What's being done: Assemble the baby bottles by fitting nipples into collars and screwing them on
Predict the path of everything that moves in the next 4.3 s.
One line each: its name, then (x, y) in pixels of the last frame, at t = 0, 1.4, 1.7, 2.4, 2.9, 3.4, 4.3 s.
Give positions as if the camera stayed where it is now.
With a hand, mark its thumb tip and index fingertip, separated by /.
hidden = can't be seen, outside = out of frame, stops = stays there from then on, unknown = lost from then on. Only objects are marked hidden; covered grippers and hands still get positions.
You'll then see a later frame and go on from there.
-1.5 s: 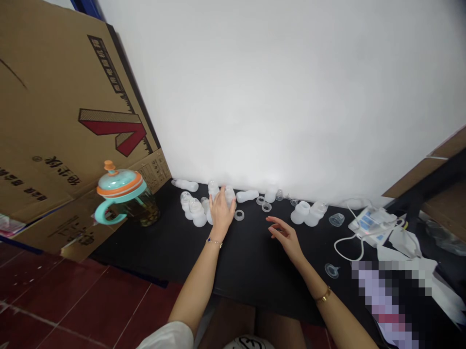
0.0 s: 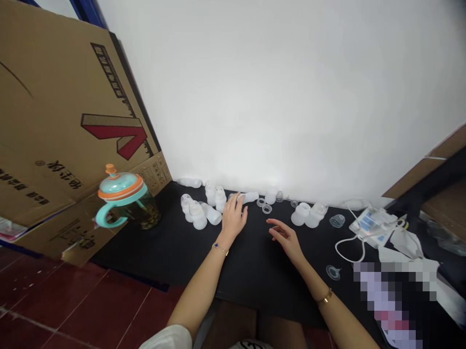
gray collar ring: hidden (243, 217) (244, 218) (255, 224) (255, 225) (256, 218) (260, 217)
clear silicone nipple: (333, 272) (333, 272) (333, 272) (333, 272) (323, 251) (277, 219) (272, 221)
left hand: (245, 207)/(244, 196) (244, 218)/(244, 209) (246, 221)/(246, 210) (256, 228)/(259, 218) (257, 228)/(260, 219) (260, 221)/(259, 212) (261, 222)/(264, 213)
right hand: (271, 229)/(267, 221) (276, 225)/(273, 221) (277, 225)/(274, 221) (338, 256)/(343, 254) (327, 252)/(327, 250) (280, 216)/(279, 216) (274, 224)/(277, 218)

